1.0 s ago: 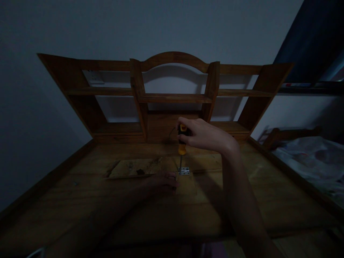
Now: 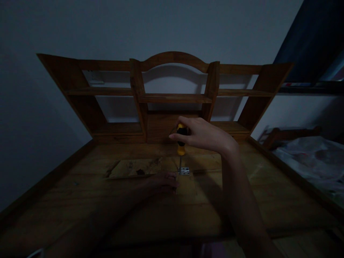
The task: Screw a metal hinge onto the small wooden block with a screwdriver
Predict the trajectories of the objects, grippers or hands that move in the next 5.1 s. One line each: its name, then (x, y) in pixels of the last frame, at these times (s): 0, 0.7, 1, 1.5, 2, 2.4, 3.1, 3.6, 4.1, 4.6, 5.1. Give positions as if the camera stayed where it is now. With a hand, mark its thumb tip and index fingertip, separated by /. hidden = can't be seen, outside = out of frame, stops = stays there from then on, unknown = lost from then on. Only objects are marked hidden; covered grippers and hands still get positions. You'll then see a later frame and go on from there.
right hand: (174, 137)/(178, 131) (177, 136)/(177, 134) (177, 134)/(178, 133) (179, 135)/(181, 133) (175, 135)/(175, 133) (175, 136)/(174, 133) stops

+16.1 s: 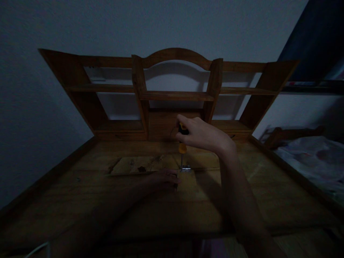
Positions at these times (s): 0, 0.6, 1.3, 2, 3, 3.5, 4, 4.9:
right hand: (178, 134)/(178, 130) (177, 135)/(178, 129) (178, 133)/(180, 130) (177, 133)/(180, 129) (183, 134)/(183, 131) (179, 132)/(183, 130) (181, 130)/(184, 128) (181, 127)/(184, 128)

